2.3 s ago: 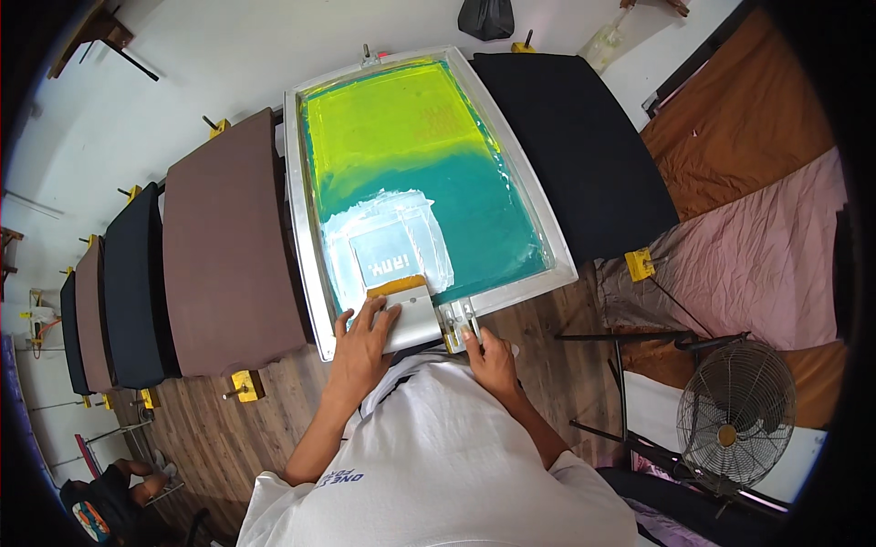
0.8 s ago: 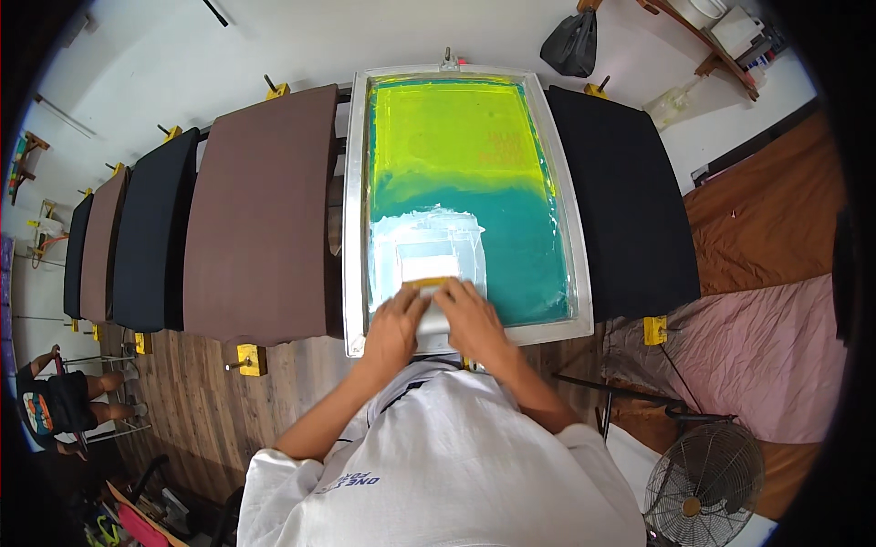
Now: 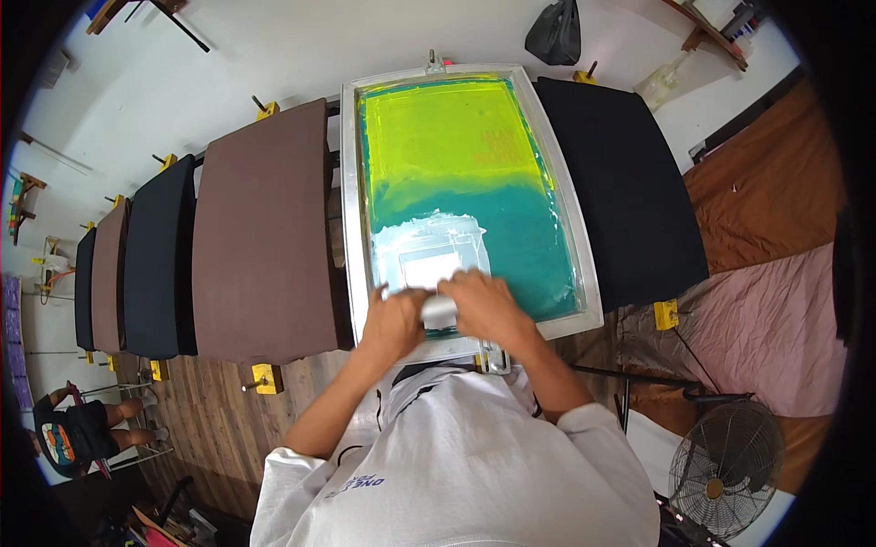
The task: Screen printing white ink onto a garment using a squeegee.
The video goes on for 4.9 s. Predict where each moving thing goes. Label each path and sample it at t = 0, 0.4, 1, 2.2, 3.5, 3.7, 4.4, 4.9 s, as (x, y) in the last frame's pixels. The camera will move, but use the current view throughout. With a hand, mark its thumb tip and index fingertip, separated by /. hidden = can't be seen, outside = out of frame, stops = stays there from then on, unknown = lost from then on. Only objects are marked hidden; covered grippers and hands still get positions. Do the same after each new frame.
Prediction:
metal squeegee with yellow blade: (435, 306) (429, 278) (432, 278) (428, 258) (448, 333) (448, 333) (454, 332) (355, 333)
aluminum printing screen with green mesh: (463, 201) (463, 201) (463, 201) (463, 201) (465, 204) (456, 190) (457, 186) (384, 169)
left hand: (411, 321)/(430, 294) (408, 291)/(423, 269) (412, 297)/(425, 274) (407, 269)/(421, 251) (415, 338)/(391, 307) (366, 322)/(350, 313) (351, 301)/(366, 314) (255, 291)/(280, 311)
right hand: (465, 309)/(446, 292) (456, 286)/(442, 268) (459, 286)/(445, 272) (454, 266)/(440, 249) (531, 332)/(538, 295) (593, 281)/(602, 274) (611, 259)/(601, 280) (565, 268)/(556, 280)

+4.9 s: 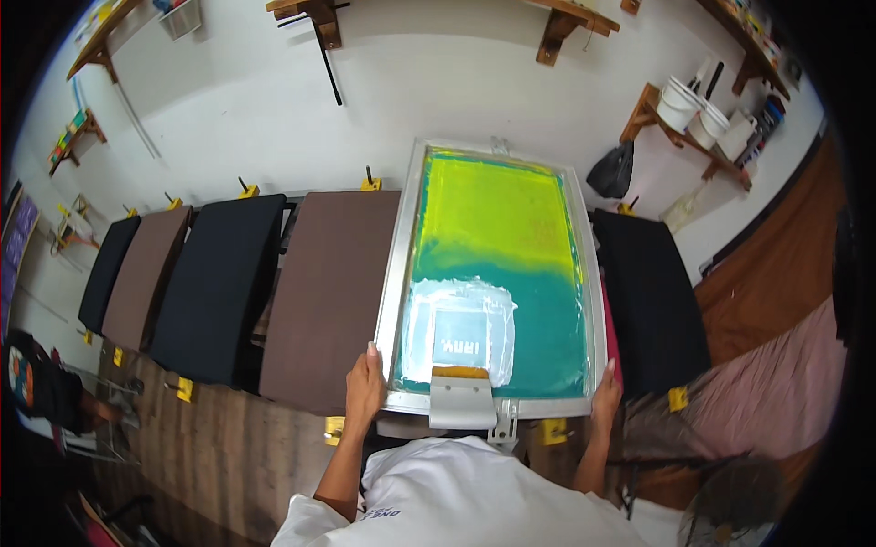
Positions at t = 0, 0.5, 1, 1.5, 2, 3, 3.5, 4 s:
metal squeegee with yellow blade: (461, 398) (327, 393) (310, 398) (319, 404) (325, 405) (324, 402) (339, 382) (319, 318)
aluminum printing screen with green mesh: (495, 271) (373, 275) (356, 287) (357, 291) (363, 298) (347, 294) stops
left hand: (369, 347)/(376, 371) (251, 340)/(263, 361) (239, 349)/(255, 361) (250, 359)/(263, 370) (256, 361)/(268, 376) (297, 417)/(307, 385) (303, 388)/(312, 378) (287, 325)/(298, 318)
right hand: (611, 361)/(598, 373) (504, 364)/(501, 380) (480, 374)/(478, 389) (479, 376)/(478, 388) (479, 377)/(475, 389) (325, 421)/(319, 391) (333, 389)/(327, 381) (319, 329)/(316, 318)

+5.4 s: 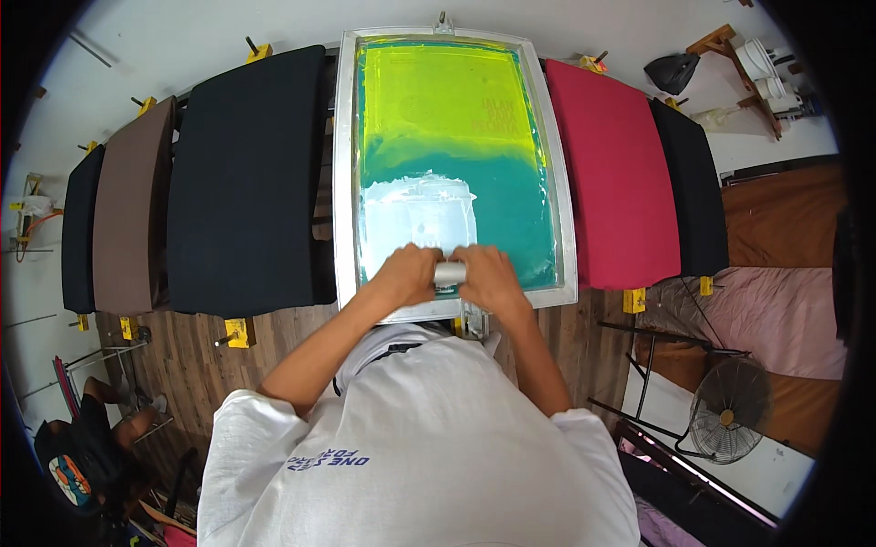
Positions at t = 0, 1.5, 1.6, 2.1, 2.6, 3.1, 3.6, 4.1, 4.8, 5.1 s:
metal squeegee with yellow blade: (448, 272) (424, 250) (420, 245) (422, 246) (431, 269) (429, 290) (437, 291) (437, 269) (436, 294) (439, 238)
left hand: (422, 282)/(436, 265) (400, 264)/(423, 230) (395, 261)/(418, 227) (398, 263)/(415, 233) (407, 278)/(427, 251) (404, 299)/(420, 273) (408, 305)/(426, 275) (409, 288)/(426, 259) (409, 311)/(426, 279) (409, 257)/(427, 231)
right hand: (469, 278)/(457, 263) (447, 259)/(430, 237) (444, 255)/(427, 234) (445, 255)/(428, 234) (455, 276)/(442, 254) (452, 286)/(435, 270) (458, 303)/(441, 279) (455, 288)/(442, 261) (455, 307)/(438, 280) (458, 252)/(442, 226)

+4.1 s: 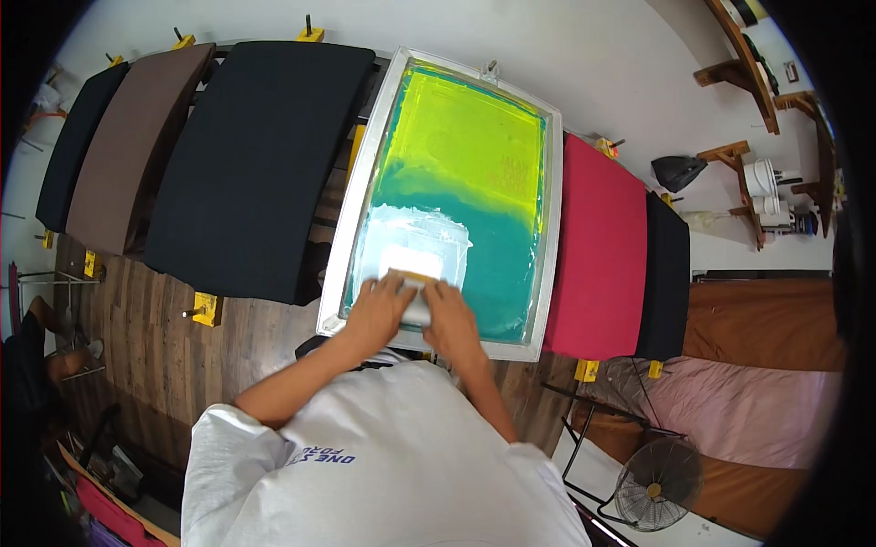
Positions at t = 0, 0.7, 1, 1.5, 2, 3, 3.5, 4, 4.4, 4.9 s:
metal squeegee with yellow blade: (415, 299) (408, 323) (426, 273) (418, 300) (404, 328) (418, 273) (420, 278) (411, 321) (411, 300) (423, 261)
left hand: (387, 312)/(411, 289) (383, 334)/(407, 307) (397, 283)/(421, 263) (392, 306)/(413, 288) (380, 338)/(402, 312) (391, 278)/(412, 260) (391, 285)/(412, 266) (383, 325)/(406, 301) (385, 312)/(407, 289) (399, 262)/(414, 249)
right hand: (431, 323)/(427, 295) (427, 340)/(419, 312) (444, 291)/(435, 263) (435, 310)/(426, 290) (423, 343)/(414, 314) (433, 288)/(427, 263) (437, 292)/(427, 268) (429, 328)/(418, 303) (426, 323)/(421, 291) (439, 274)/(427, 249)

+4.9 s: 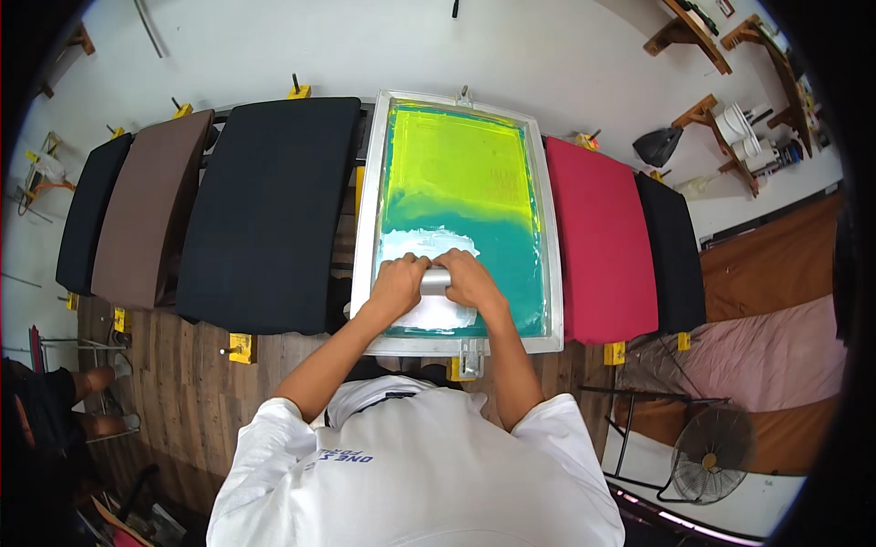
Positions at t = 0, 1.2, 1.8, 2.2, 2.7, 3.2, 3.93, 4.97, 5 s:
metal squeegee with yellow blade: (435, 278) (425, 329) (421, 327) (420, 281) (418, 321) (414, 337) (426, 316) (432, 288) (433, 290)
left hand: (414, 282)/(425, 269) (401, 336)/(419, 316) (397, 335)/(418, 313) (402, 290)/(419, 272) (394, 331)/(415, 308) (389, 346)/(410, 320) (402, 324)/(418, 306) (408, 306)/(425, 287) (406, 305)/(425, 283)
right hand: (452, 287)/(437, 267) (441, 341)/(433, 318) (440, 338)/(433, 315) (441, 288)/(435, 272) (440, 328)/(431, 309) (437, 341)/(426, 323) (448, 323)/(434, 306) (451, 307)/(441, 288) (451, 307)/(441, 286)

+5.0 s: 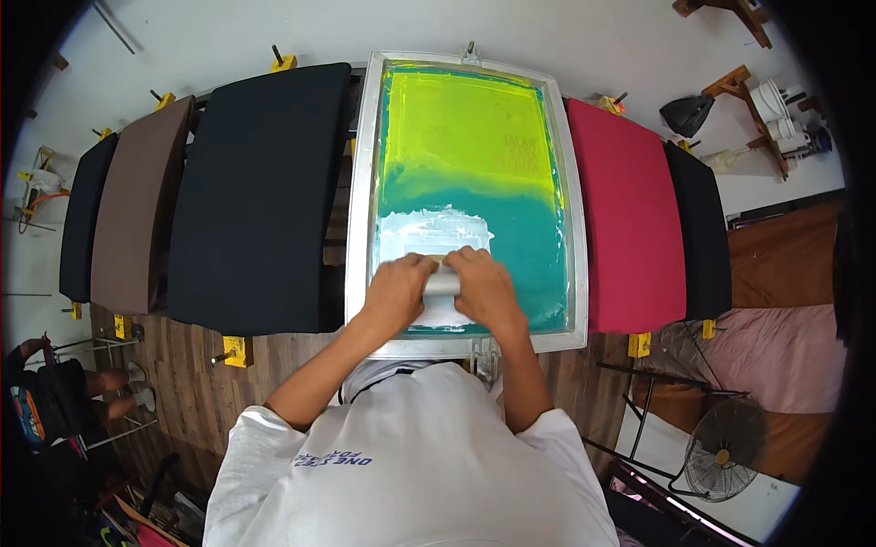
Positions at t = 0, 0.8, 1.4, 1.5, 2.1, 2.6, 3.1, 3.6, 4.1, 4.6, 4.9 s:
metal squeegee with yellow blade: (441, 279) (437, 300) (438, 278) (436, 309) (435, 260) (443, 330) (429, 293) (430, 273) (433, 260) (419, 285) (431, 322)
left hand: (410, 298)/(431, 272) (412, 321)/(430, 290) (409, 300)/(430, 269) (406, 332)/(429, 297) (408, 267)/(425, 247) (416, 343)/(432, 316) (398, 310)/(429, 277) (409, 281)/(427, 257) (400, 271)/(427, 246) (391, 303)/(408, 276) (405, 341)/(418, 306)
right hand: (462, 298)/(450, 274) (462, 323)/(448, 293) (461, 297)/(448, 269) (460, 326)/(447, 297) (454, 270)/(445, 248) (465, 345)/(453, 314) (449, 308)/(442, 280) (456, 297)/(438, 264) (458, 275)/(441, 249) (446, 295)/(429, 276) (455, 321)/(434, 309)

